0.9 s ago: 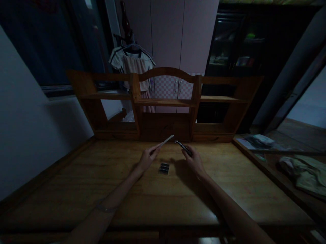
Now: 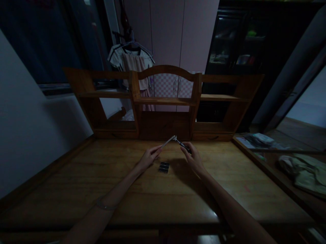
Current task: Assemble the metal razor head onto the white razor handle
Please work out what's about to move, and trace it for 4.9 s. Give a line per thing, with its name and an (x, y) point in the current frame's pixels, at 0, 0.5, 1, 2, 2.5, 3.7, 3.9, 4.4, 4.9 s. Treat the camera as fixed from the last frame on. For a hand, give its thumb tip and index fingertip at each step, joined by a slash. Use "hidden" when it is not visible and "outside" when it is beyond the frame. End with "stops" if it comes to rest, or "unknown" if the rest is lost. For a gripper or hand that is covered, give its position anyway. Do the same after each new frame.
left hand: (163, 149)/(164, 146) (162, 149)/(164, 146) (162, 150)/(166, 147) (164, 153)/(168, 151) (162, 150)/(166, 149) (161, 150)/(166, 150) stops

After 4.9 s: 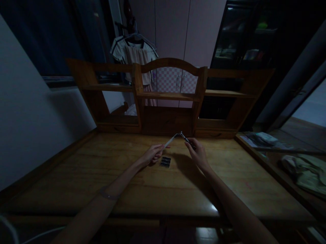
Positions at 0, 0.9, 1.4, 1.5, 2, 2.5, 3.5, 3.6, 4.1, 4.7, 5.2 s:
white toothbrush: (166, 145) (166, 141) stops
left hand: (164, 146)/(169, 147) (163, 144)/(166, 142) stops

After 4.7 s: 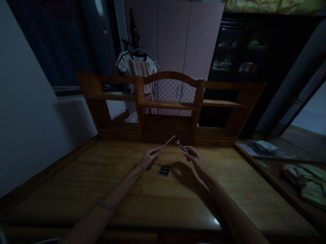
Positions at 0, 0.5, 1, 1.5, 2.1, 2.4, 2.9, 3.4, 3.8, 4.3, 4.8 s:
white toothbrush: (164, 146) (164, 148) (165, 149) (165, 148) (164, 147) (164, 147) (163, 148) (164, 148) (163, 146) (152, 155) (144, 170)

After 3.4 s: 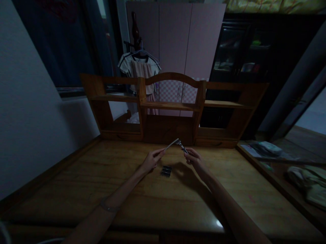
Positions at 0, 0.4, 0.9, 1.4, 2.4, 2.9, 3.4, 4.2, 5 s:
white toothbrush: (166, 149) (165, 147) (154, 155) (146, 170) (141, 175) (139, 178) stops
metal razor handle: (185, 151) (186, 151) (188, 151) (190, 152) (190, 152) (190, 152) (190, 152) (188, 152) (179, 159)
razor blade cartridge: (166, 174) (166, 174) (166, 174) (166, 174) (166, 174) (166, 174) (167, 174) (168, 152) (171, 156)
left hand: (164, 152)/(166, 149) (164, 152)/(165, 149) (155, 150)/(156, 154) (147, 167)/(147, 171) (165, 171)/(168, 169) (168, 174)/(171, 169) (168, 174)/(169, 172) (169, 154)/(168, 155) (169, 157)/(169, 157)
right hand: (186, 154)/(184, 151) (186, 154)/(184, 151) (189, 153)/(187, 150) (189, 154)/(187, 150) (190, 155)/(187, 151) (190, 155)/(187, 151) (190, 155)/(187, 152) (190, 152)/(187, 154) (179, 158)/(181, 162)

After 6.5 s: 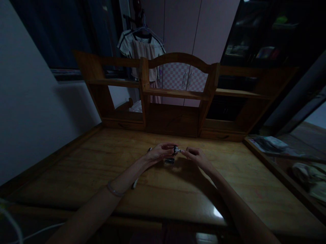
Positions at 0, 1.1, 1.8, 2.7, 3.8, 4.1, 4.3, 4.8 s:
razor blade cartridge: (175, 150) (174, 148) (174, 149) (174, 150) (172, 147) (172, 146) (171, 146) (174, 143)
left hand: (174, 152)/(177, 145) (173, 150)/(176, 144) (173, 151)/(176, 144) (174, 154)/(176, 147) (173, 146)/(173, 143) (171, 145)/(172, 142) (171, 145)/(172, 142) (156, 142)/(157, 141)
right hand: (183, 151)/(188, 159) (182, 151)/(187, 158) (182, 152)/(187, 159) (182, 154)/(185, 160) (186, 153)/(184, 150) (186, 153)/(182, 148) (185, 152)/(181, 149) (187, 151)/(184, 149)

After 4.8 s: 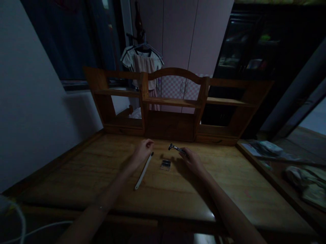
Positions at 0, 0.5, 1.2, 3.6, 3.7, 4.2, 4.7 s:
white toothbrush: (145, 170) (148, 174) (172, 176) (225, 182) (225, 182) (225, 182) (195, 179)
metal razor handle: (179, 150) (182, 152) (194, 146) (258, 183) (258, 183) (258, 183) (201, 172)
razor blade cartridge: (170, 146) (171, 146) (187, 136) (249, 172) (249, 172) (249, 172) (194, 162)
clear tray of razor cartridges: (166, 164) (166, 164) (166, 164) (166, 164) (166, 164) (166, 164) (195, 169)
left hand: (154, 145)/(154, 145) (151, 170)/(153, 162) (169, 174)/(174, 167) (153, 188)/(151, 197) (153, 188)/(151, 197) (154, 187)/(151, 198) (152, 185)/(154, 192)
right hand: (182, 154)/(179, 152) (183, 154)/(181, 153) (191, 149)/(190, 148) (284, 231)/(280, 200) (269, 199)/(263, 178) (239, 186)/(235, 175) (194, 172)/(195, 161)

